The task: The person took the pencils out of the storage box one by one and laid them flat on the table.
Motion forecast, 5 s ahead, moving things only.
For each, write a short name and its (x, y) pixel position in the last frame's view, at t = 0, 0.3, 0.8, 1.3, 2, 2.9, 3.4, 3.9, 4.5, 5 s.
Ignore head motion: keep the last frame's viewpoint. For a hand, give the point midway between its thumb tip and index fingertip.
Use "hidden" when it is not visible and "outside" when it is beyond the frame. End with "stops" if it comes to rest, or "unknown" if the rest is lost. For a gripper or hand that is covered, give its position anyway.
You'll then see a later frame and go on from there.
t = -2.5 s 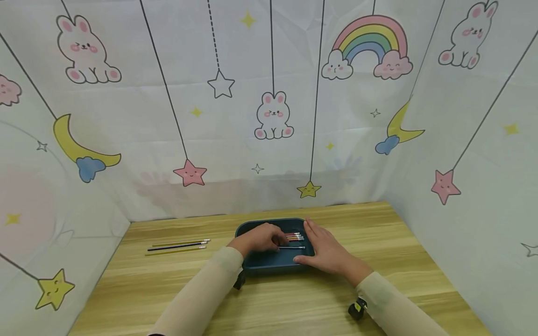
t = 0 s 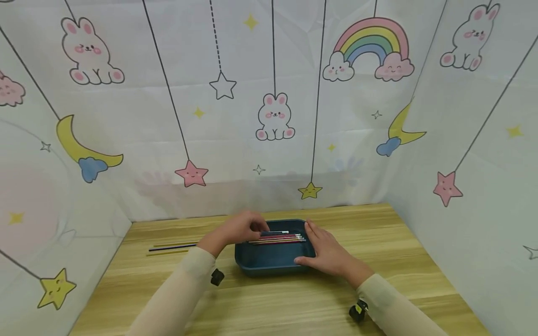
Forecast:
dark blue pencil: (258, 233) (245, 231) (222, 235) (202, 241) (180, 251) (178, 254) stops
left hand: (260, 233) (247, 231) (225, 234) (205, 241) (186, 249) (180, 253) (180, 252) (181, 252) (182, 248) (204, 235)

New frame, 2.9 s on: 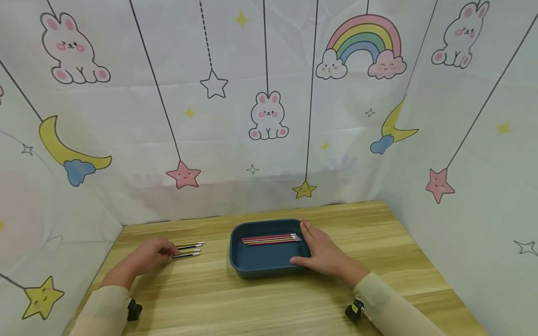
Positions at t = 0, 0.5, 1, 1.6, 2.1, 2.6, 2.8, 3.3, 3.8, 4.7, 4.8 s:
left hand: (173, 256) (173, 254) (174, 254) (175, 251) (197, 237) (240, 233) (253, 232) (275, 235) (282, 238) stops

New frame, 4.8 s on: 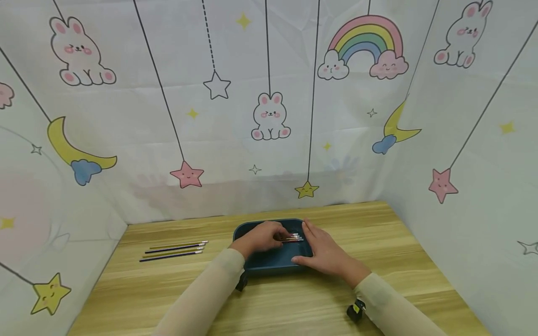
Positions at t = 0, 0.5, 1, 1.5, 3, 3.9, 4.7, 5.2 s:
red striped pencil: (275, 243) (274, 244) (274, 246) (274, 246) (267, 236) (215, 237) (173, 255) (169, 259)
left hand: (282, 240) (281, 241) (282, 244) (282, 245) (268, 235) (222, 235) (188, 249) (176, 256)

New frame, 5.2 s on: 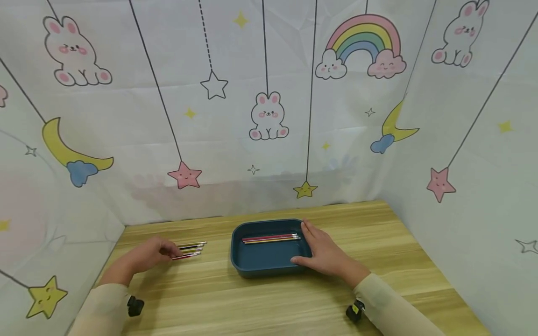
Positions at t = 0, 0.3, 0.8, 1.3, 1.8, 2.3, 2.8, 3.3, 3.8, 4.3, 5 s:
left hand: (174, 257) (175, 259) (175, 258) (175, 259) (175, 258) (185, 246) (226, 233) (263, 235) (272, 239) stops

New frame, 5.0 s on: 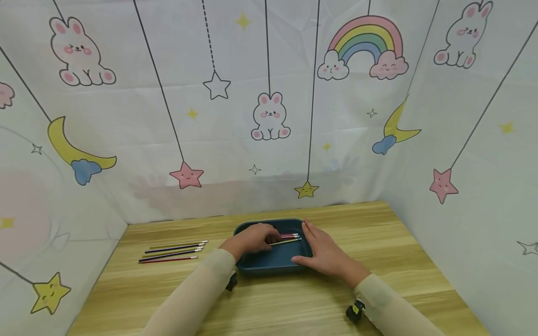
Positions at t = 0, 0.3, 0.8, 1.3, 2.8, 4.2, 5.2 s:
yellow pencil: (273, 244) (274, 245) (274, 248) (274, 248) (224, 242) (171, 267) (169, 265)
left hand: (273, 242) (274, 243) (276, 247) (274, 246) (223, 240) (170, 264) (169, 263)

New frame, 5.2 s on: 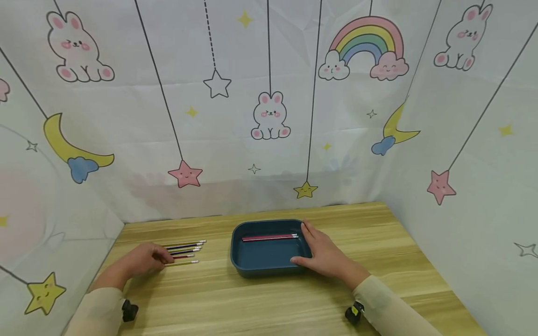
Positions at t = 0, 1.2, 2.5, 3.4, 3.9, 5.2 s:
left hand: (166, 263) (197, 239) (270, 234) (275, 240) (275, 241) (275, 245)

